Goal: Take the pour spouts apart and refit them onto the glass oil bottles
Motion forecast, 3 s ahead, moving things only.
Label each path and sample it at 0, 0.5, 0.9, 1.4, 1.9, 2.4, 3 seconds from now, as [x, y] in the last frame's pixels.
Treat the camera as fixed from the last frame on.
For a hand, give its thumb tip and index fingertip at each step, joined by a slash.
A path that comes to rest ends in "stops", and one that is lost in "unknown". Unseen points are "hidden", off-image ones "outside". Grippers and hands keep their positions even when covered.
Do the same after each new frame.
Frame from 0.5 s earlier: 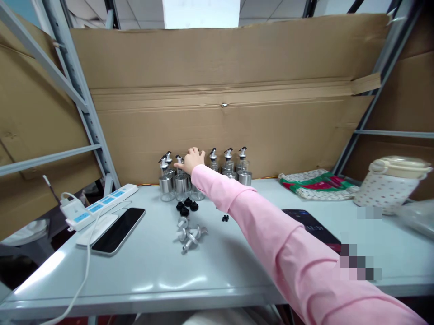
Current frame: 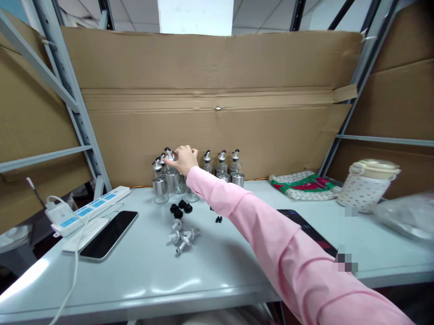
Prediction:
glass oil bottle with steel sleeve: [174, 180] [221, 208] [215, 236] [206, 233] [210, 239] [213, 239] [214, 228]
silver pour spout body: [170, 157] [216, 164] [216, 196] [207, 205] [210, 206] [211, 206] [240, 183]
black ribbed stopper: hidden [217, 175] [216, 205] [206, 213] [210, 214] [211, 215] [234, 190]
black spout flip lever: [167, 150] [214, 152] [216, 184] [205, 192] [206, 194] [208, 192] [252, 170]
right hand: [162, 159]/[174, 161] [223, 161]/[215, 171] [223, 192]/[209, 193] [206, 213]/[202, 204] [209, 212]/[202, 207] [218, 206]/[204, 204] [252, 183]/[234, 176]

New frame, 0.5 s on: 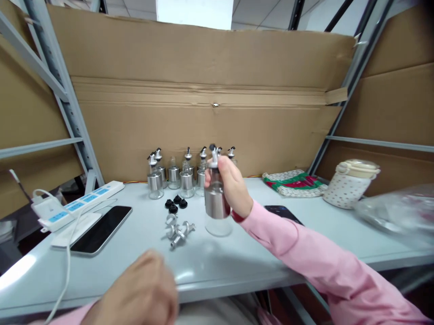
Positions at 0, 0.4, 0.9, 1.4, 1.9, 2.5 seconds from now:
glass oil bottle with steel sleeve: [217, 203] [210, 230] [201, 227] [205, 233] [208, 233] [209, 223]
silver pour spout body: [214, 160] [212, 191] [203, 199] [206, 200] [208, 201] [237, 178]
black ribbed stopper: [214, 171] [212, 200] [203, 208] [206, 209] [208, 209] [230, 185]
black spout flip lever: [212, 147] [212, 179] [202, 187] [203, 189] [205, 187] [249, 166]
left hand: [158, 314]/[162, 308] [194, 202]/[196, 223] [218, 240]/[194, 201] [218, 247]/[204, 204] [221, 251]/[205, 209] [218, 240]/[201, 194]
right hand: [221, 157]/[212, 166] [219, 187]/[205, 188] [202, 208]/[198, 199] [206, 207]/[198, 201] [214, 200]/[200, 199] [248, 178]/[231, 172]

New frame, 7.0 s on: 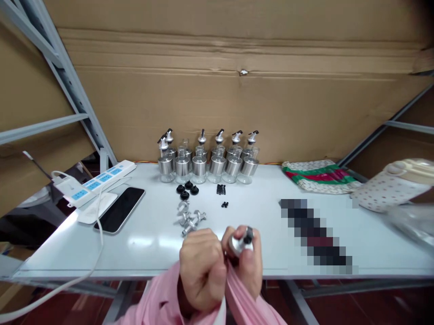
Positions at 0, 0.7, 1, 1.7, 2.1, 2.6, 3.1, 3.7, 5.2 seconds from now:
silver pour spout body: [241, 244] [213, 224] [210, 225] [210, 230] [206, 232] [210, 233] [210, 235] [210, 234] [207, 230]
black ribbed stopper: hidden [212, 233] [207, 232] [207, 239] stops
black spout flip lever: [248, 235] [217, 211] [215, 212] [216, 218] [210, 221] [213, 219] [213, 223] [216, 225] [229, 191]
left hand: [225, 256]/[220, 269] [213, 233]/[211, 222] [209, 234]/[213, 219] [219, 240]/[212, 224] [211, 241]/[207, 234] [214, 241]/[210, 233] [210, 241]/[213, 239] [211, 241]/[212, 240] [212, 239]/[207, 226]
right hand: [247, 248]/[231, 242] [218, 227]/[215, 207] [215, 225]/[214, 205] [220, 230]/[218, 223] [214, 234]/[211, 233] [218, 231]/[219, 232] [218, 231]/[219, 231] [219, 231]/[206, 218] [236, 190]/[227, 184]

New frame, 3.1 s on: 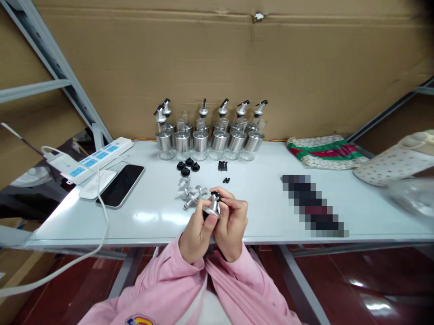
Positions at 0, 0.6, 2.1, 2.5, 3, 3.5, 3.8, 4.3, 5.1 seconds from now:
silver pour spout body: [213, 208] [213, 207] [209, 203] [205, 206] [205, 206] [211, 205] [211, 210] [204, 202] [203, 202]
black ribbed stopper: [207, 215] [208, 215] [207, 213] [204, 213] [201, 213] [204, 214] [205, 216] [199, 211] [198, 211]
black spout flip lever: [216, 196] [219, 198] [232, 167] [227, 167] stops
small black nozzle tip: hidden hidden [205, 189] [208, 192] [215, 200] [221, 200] [231, 193] [229, 188] [228, 192]
left hand: [213, 213]/[215, 211] [214, 213]/[214, 212] [214, 211]/[209, 200] [207, 210]/[205, 202] [202, 197]/[207, 202] [209, 204]/[210, 205] [216, 215]/[209, 210] [209, 207]/[202, 204] [209, 206]/[201, 204]
right hand: [221, 204]/[222, 204] [222, 204]/[209, 191] [238, 166]/[230, 161] [229, 172]/[222, 172] [220, 195]/[211, 201] [223, 193]/[225, 212] [229, 187]/[230, 203] [233, 190]/[226, 189] [233, 193]/[226, 191]

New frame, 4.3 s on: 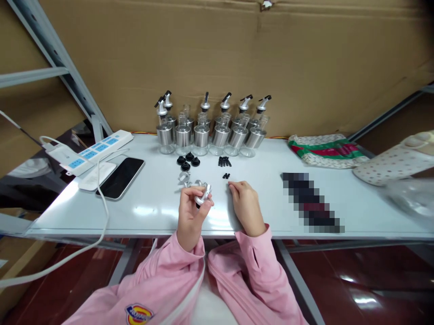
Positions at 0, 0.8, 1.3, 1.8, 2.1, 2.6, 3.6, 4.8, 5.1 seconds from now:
silver pour spout body: [203, 196] [203, 196] [204, 196] [207, 195] [206, 199] [216, 191] [215, 214] [192, 178] [185, 181]
black ribbed stopper: [199, 204] [198, 204] [198, 204] [200, 205] [200, 205] [207, 193] [205, 212] [171, 179] [172, 180]
left hand: [209, 200]/[202, 197] [209, 200]/[201, 198] [209, 200]/[201, 197] [205, 198]/[205, 196] [197, 198]/[199, 193] [209, 199]/[210, 191] [209, 215]/[205, 209] [166, 179]/[167, 170] [164, 179]/[168, 172]
right hand: [232, 185]/[226, 184] [232, 189]/[226, 186] [229, 188]/[223, 183] [220, 191]/[214, 181] [217, 194]/[210, 195] [225, 190]/[221, 188] [218, 214]/[213, 213] [198, 177]/[194, 177] [191, 175]/[186, 176]

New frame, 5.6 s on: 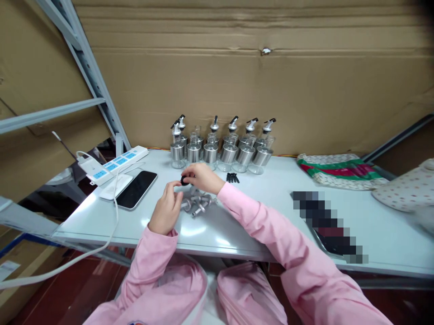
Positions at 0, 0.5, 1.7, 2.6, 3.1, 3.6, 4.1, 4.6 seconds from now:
black ribbed stopper: [184, 181] [204, 182] stops
left hand: [181, 192]/[181, 186] [199, 213]/[195, 189] [197, 214]/[195, 190] [197, 214]/[196, 191] [197, 213]/[196, 191] [197, 214]/[196, 191] [197, 214]/[196, 191] [198, 211]/[196, 188]
right hand: [186, 179]/[182, 177] [206, 182]/[203, 180] [239, 197]/[233, 189] [233, 195]/[229, 195] [242, 201]/[235, 197] [244, 199]/[235, 197] [230, 187]/[225, 182] [176, 135]/[172, 129]

